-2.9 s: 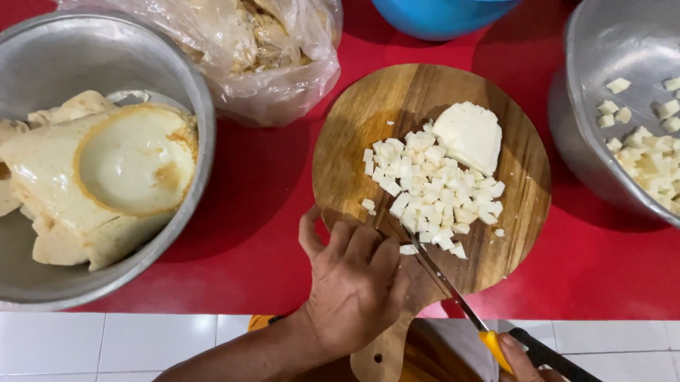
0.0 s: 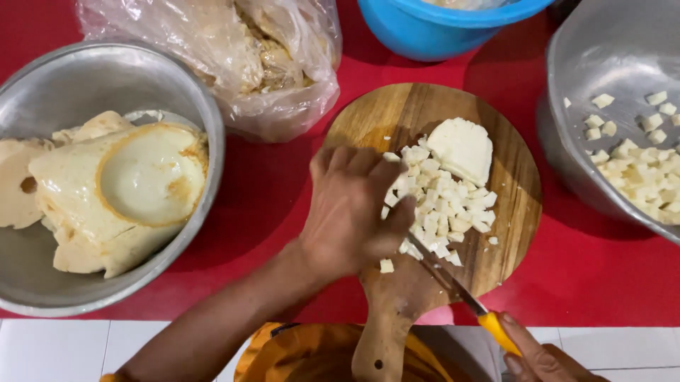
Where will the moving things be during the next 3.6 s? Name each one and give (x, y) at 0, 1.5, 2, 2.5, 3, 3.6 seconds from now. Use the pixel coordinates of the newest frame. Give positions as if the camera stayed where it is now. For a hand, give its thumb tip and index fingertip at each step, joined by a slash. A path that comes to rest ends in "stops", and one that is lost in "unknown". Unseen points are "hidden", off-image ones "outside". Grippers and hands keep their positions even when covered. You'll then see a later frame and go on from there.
yellow-handled knife: (467, 298) (446, 228) (467, 257) (440, 295) (435, 292) (428, 289)
white vegetable slab: (461, 150) (434, 237) (391, 265) (393, 255) stops
left hand: (410, 203)/(401, 174) (402, 232)/(419, 232) (397, 287)/(382, 246) (402, 278)/(389, 237) (397, 279)/(385, 240) (389, 279)/(377, 244)
right hand: (508, 361)/(504, 310) (496, 285)/(486, 244) (513, 319)/(513, 275) (482, 369)/(485, 324) (470, 370)/(472, 326) (444, 313)/(467, 272)

